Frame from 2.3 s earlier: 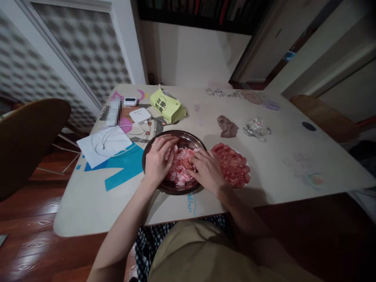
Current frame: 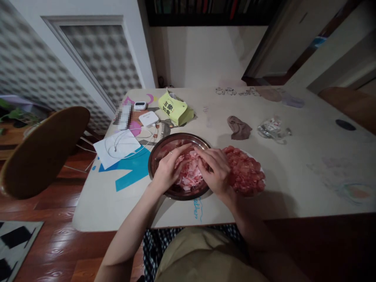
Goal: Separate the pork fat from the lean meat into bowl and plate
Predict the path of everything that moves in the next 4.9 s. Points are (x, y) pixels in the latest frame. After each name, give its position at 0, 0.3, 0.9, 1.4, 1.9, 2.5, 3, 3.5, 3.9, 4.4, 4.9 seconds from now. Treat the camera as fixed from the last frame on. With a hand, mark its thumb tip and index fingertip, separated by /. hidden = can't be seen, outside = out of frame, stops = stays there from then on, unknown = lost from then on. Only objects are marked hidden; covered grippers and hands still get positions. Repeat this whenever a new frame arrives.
small piece of raw pork with fat: (193, 157) (192, 157) (192, 156) (200, 155) (226, 162) (254, 167) (252, 166) (248, 164) (251, 167) (257, 172) (266, 174)
left hand: (186, 161)/(191, 146) (185, 160)/(192, 146) (185, 160)/(194, 151) (194, 161)/(197, 150) (221, 168)/(226, 161) (248, 173)/(248, 171) (249, 170)/(248, 171) (244, 168)/(244, 166) (247, 171)/(250, 166) (254, 178)/(257, 173) (259, 180)/(264, 173)
right hand: (202, 158)/(194, 149) (194, 161)/(192, 151) (195, 163)/(192, 152) (204, 157)/(207, 159) (228, 169)/(232, 165) (259, 172)/(263, 173) (277, 173)/(278, 174) (263, 172)/(264, 173) (267, 174)/(264, 173) (263, 178)/(267, 171) (269, 179)/(272, 178)

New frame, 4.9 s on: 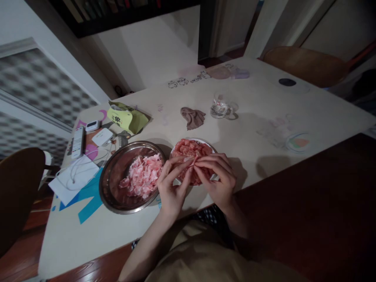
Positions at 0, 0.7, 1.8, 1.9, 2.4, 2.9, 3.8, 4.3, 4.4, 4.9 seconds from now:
small piece of raw pork with fat: (193, 161) (195, 164) (194, 158) (193, 158) (192, 162) (194, 159) (182, 157) (162, 162) (153, 165) (142, 164)
left hand: (190, 169)/(192, 161) (193, 168)/(195, 165) (189, 163)/(190, 159) (189, 163)/(190, 159) (189, 164)/(191, 160) (190, 168)/(192, 162) (178, 163)/(181, 158) (163, 173)/(162, 162) (158, 173)/(151, 161) (150, 168)/(141, 156)
right hand: (197, 166)/(194, 165) (199, 166)/(196, 165) (204, 156)/(202, 157) (203, 157)/(201, 158) (197, 163)/(195, 163) (196, 161)/(196, 165) (206, 157)/(204, 158) (164, 164)/(162, 163) (156, 163)/(154, 164) (144, 157)/(141, 159)

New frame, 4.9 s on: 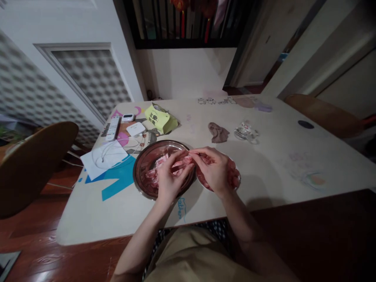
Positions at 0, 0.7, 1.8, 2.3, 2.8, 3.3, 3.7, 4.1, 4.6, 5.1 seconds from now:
small piece of raw pork with fat: (188, 159) (177, 163) (233, 167) (232, 165) (228, 169) (228, 173) (226, 172) (228, 169) (238, 162) (240, 164)
left hand: (192, 164)/(186, 152) (179, 169)/(176, 155) (221, 173)/(233, 164) (220, 174)/(230, 168) (223, 177)/(227, 166) (225, 179)/(226, 168) (224, 179)/(226, 169) (222, 179)/(226, 171) (224, 174)/(226, 168) (222, 176)/(222, 163)
right hand: (192, 153)/(190, 154) (182, 163)/(178, 163) (238, 168)/(235, 165) (241, 165)/(235, 162) (232, 173)/(232, 167) (231, 174)/(228, 171) (231, 176)/(228, 173) (233, 169)/(231, 168) (244, 163)/(241, 163) (243, 164)/(242, 162)

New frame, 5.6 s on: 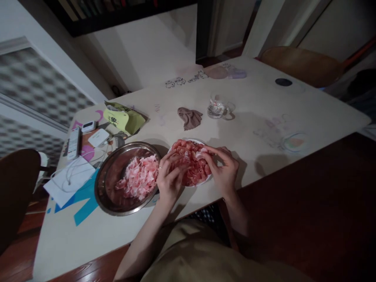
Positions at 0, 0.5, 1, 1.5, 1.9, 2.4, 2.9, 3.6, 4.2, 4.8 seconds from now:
small piece of raw pork with fat: (199, 156) (191, 158) (190, 157) (195, 157) (193, 159) (189, 163) (190, 167) stops
left hand: (184, 167)/(189, 165) (185, 162)/(189, 157) (184, 159)/(189, 156) (188, 163)/(192, 158) (191, 166)/(192, 159) (189, 167)/(189, 162) stops
right hand: (205, 152)/(203, 148) (192, 159)/(193, 153) (195, 160)/(193, 152) (199, 159)/(198, 161) (198, 162)/(195, 163) (193, 166)/(187, 165) (194, 169)/(189, 170) (197, 166)/(191, 164) (196, 165)/(192, 164) (194, 167)/(189, 166)

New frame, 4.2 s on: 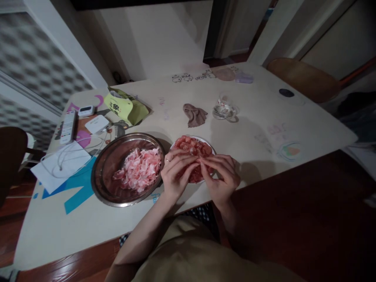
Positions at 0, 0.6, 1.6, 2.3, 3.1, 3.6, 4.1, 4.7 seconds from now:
small piece of raw pork with fat: (199, 161) (198, 162) (203, 158) (208, 156) (201, 159) stops
right hand: (203, 162)/(200, 160) (201, 163)/(197, 163) (208, 157)/(207, 156) (212, 155)/(212, 154) (205, 160)/(203, 160) stops

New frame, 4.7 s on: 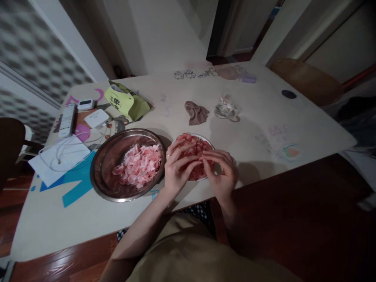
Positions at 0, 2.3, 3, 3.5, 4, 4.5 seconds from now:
small piece of raw pork with fat: (201, 157) hidden (190, 152) (194, 155) stops
left hand: (200, 161)/(200, 156) (199, 159)/(196, 142) (196, 160)/(192, 143) (199, 167)/(196, 149) (196, 164)/(191, 148) (196, 162)/(194, 147)
right hand: (204, 159)/(202, 158) (175, 156)/(171, 152) (206, 155)/(201, 151) (201, 161)/(195, 158) (200, 160)/(201, 156) (202, 158)/(199, 153)

